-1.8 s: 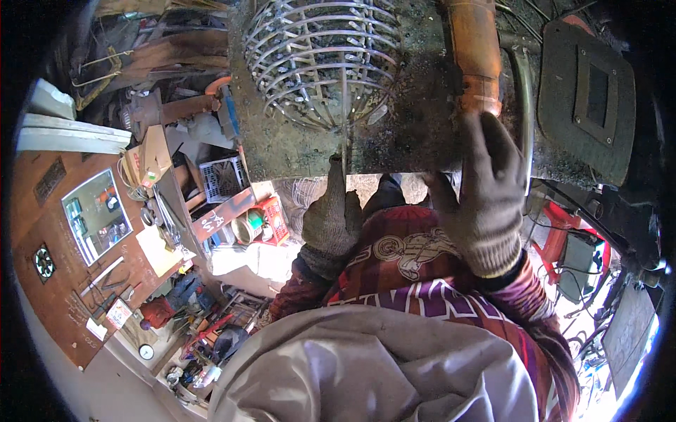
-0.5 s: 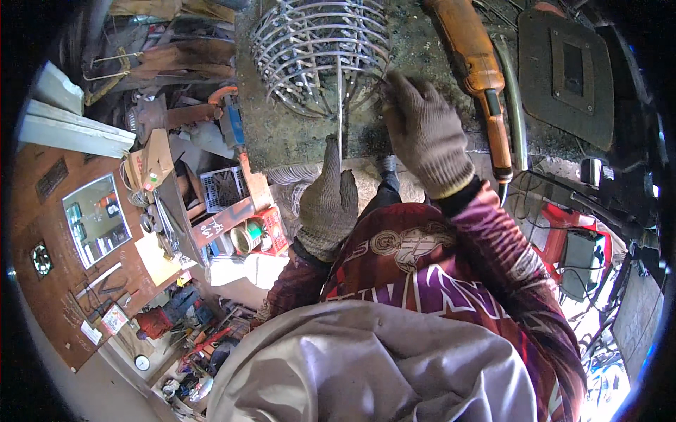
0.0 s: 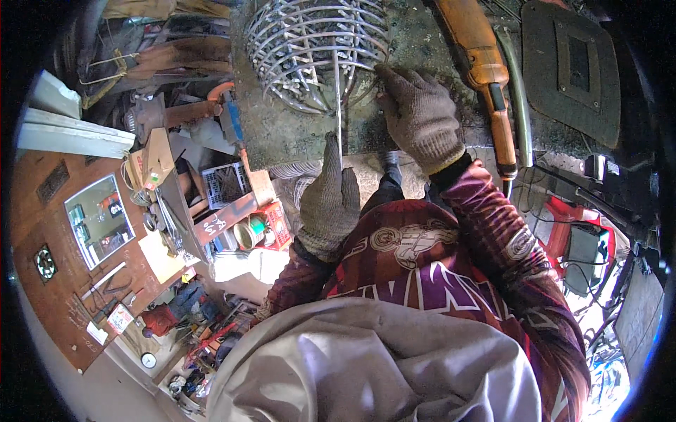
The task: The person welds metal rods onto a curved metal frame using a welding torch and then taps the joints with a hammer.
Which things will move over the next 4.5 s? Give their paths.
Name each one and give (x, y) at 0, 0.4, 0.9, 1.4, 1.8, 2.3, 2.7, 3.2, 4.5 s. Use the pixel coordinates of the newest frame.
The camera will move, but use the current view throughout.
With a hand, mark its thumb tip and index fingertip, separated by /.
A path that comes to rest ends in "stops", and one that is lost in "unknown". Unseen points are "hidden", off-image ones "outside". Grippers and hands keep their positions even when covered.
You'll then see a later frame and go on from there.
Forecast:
thin metal rod: (338, 103) (338, 102) (341, 101) (344, 108) (336, 104) (319, 118) (328, 111) (339, 99) (341, 104)
welding torch (electrode holder with electrode): hidden hidden hidden hidden hidden (643, 221) (631, 209) (658, 235) (617, 66)
left hand: (344, 173)/(323, 138) (345, 172)/(324, 138) (352, 175)/(328, 138) (349, 186)/(329, 149) (343, 178)/(326, 147) (334, 158)/(319, 127) (336, 156)/(320, 127) (350, 161)/(330, 127) (349, 165)/(331, 130)
right hand: (385, 95)/(383, 66) (383, 98)/(386, 66) (385, 103)/(387, 69) (389, 106)/(388, 72) (391, 112)/(394, 74) (600, 234)/(605, 229) (615, 199)/(618, 188) (652, 239)/(655, 230) (621, 131)/(635, 92)

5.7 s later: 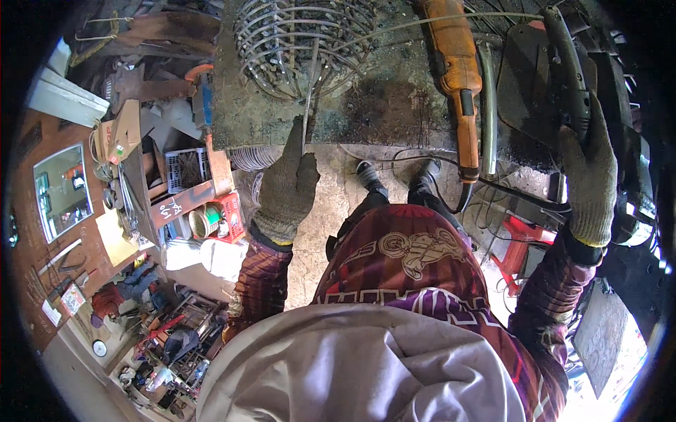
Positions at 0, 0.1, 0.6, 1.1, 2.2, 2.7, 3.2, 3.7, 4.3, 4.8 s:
thin metal rod: (309, 93) (309, 94) (309, 93) (308, 94) (309, 93) (309, 92) (305, 101) (396, 105) (391, 145) (391, 145)
welding torch (electrode holder with electrode): (570, 74) (569, 73) (570, 72) (568, 71) (570, 69) (575, 74) (630, 132) (621, 219) (589, 241) (583, 284)
left hand: (304, 158)/(296, 120) (303, 159)/(296, 121) (302, 160)/(295, 122) (300, 159)/(295, 122) (310, 158)/(297, 120) (310, 156)/(297, 118) (300, 161)/(292, 121) (359, 150)/(365, 117) (468, 219)/(491, 142) (509, 211)/(483, 170)
right hand: (568, 131)/(585, 96) (568, 129)/(585, 94) (567, 128)/(586, 92) (567, 127)/(585, 92) (567, 130)/(586, 94) (569, 137)/(594, 99) (603, 170)/(610, 153) (572, 242)/(581, 213) (530, 267)/(558, 234) (530, 297)/(567, 262)

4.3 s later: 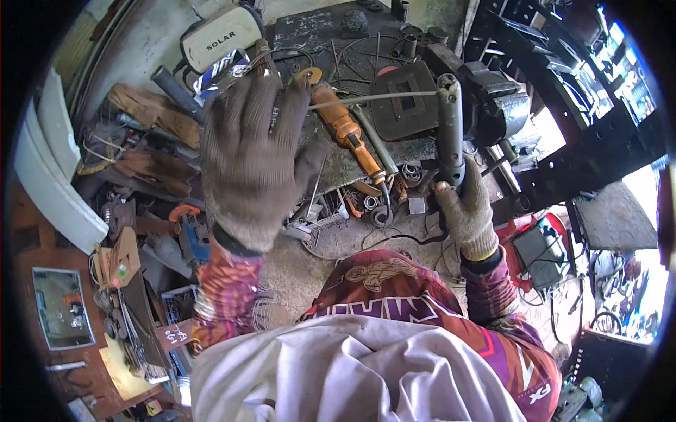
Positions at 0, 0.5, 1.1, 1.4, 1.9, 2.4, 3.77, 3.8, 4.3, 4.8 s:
welding torch (electrode holder with electrode): (450, 132) (471, 152) (474, 163) (468, 163) (467, 152) (455, 149) (435, 165) (435, 165) (453, 146) (466, 132)
left hand: (320, 137)/(297, 106) (354, 139)/(343, 140) (360, 137)/(358, 143) (356, 140)/(358, 148) (313, 130)/(309, 117) (330, 149)/(331, 156) (383, 147)/(377, 155) (383, 147)/(377, 155) (221, 128)/(211, 102) (319, 199)/(307, 186)
right hand: (437, 183)/(447, 158) (459, 201)/(468, 164) (459, 212)/(464, 177) (451, 211)/(453, 181) (461, 196)/(454, 173) (449, 194)/(444, 171) (428, 213)/(429, 180) (428, 214)/(429, 181) (451, 187)/(439, 174) (459, 170)/(443, 158)

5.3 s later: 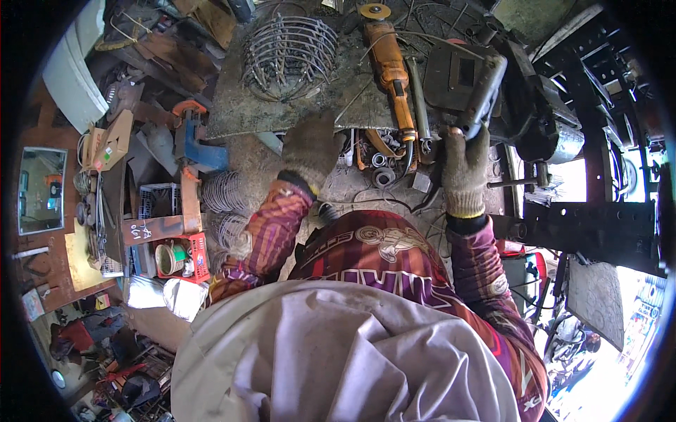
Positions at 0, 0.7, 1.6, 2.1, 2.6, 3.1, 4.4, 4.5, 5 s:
thin metal rod: (353, 100) (353, 100) (353, 100) (353, 100) (357, 95) (326, 120) (274, 90) (273, 90) (280, 96)
welding torch (electrode holder with electrode): (482, 98) (435, 67) (524, 89) (565, 134) (564, 143) (530, 108) (471, 75) (469, 73) (465, 74)
left hand: (338, 134)/(330, 117) (311, 192)/(310, 178) (334, 183)/(338, 169) (437, 120)/(430, 112) (338, 129)/(334, 118) (296, 160)/(300, 145) (266, 134)/(258, 113) (266, 134)/(258, 113) (277, 144)/(269, 117)
right hand: (452, 131)/(462, 120) (412, 103)/(434, 95) (487, 105)/(492, 103) (536, 149)/(531, 140) (537, 160)/(528, 150) (496, 132)/(493, 123) (456, 103)/(447, 100) (455, 103)/(445, 99) (452, 104)/(440, 101)

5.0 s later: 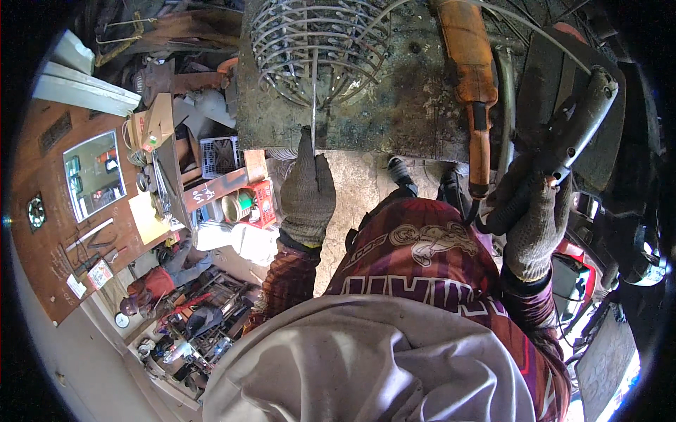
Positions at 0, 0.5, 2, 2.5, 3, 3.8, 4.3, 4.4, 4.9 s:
welding torch (electrode holder with electrode): (582, 124) (566, 123) (579, 128) (575, 121) (575, 124) (564, 119) stops
right hand: (549, 175)/(536, 148) (539, 171)/(522, 155) (558, 174)/(533, 160) (559, 167)/(531, 158) (558, 168)/(531, 153) (551, 160)/(526, 151) (547, 158)/(519, 153) stops

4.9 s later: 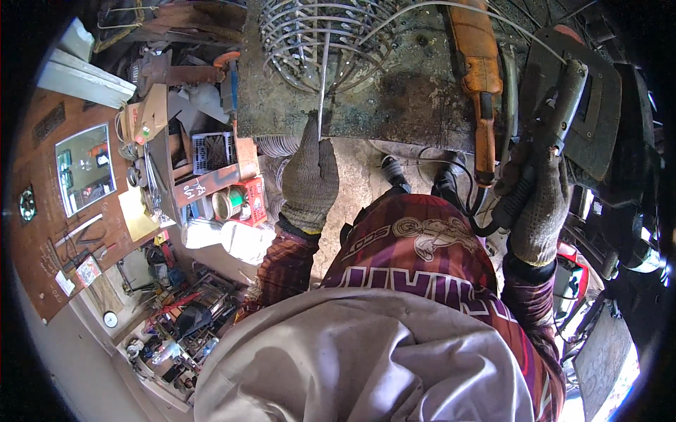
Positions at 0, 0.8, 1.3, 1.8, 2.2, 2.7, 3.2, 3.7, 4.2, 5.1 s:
thin metal rod: (322, 84) (321, 103) (322, 85) (321, 86) (322, 85) (321, 85) (320, 85) (320, 86) (321, 85) hidden
welding torch (electrode holder with electrode): (564, 109) (553, 103) (557, 104) (577, 118) (570, 117) (560, 108) (559, 106) (564, 107) (557, 103) hidden
right hand: (549, 146)/(527, 143) (547, 142)/(523, 131) (548, 142)/(518, 140) (547, 170)/(540, 137) (545, 158)/(528, 145) (532, 152)/(521, 143) (538, 150)/(524, 141) (542, 151)/(524, 142) (546, 143)/(520, 140) (543, 149)/(524, 131)

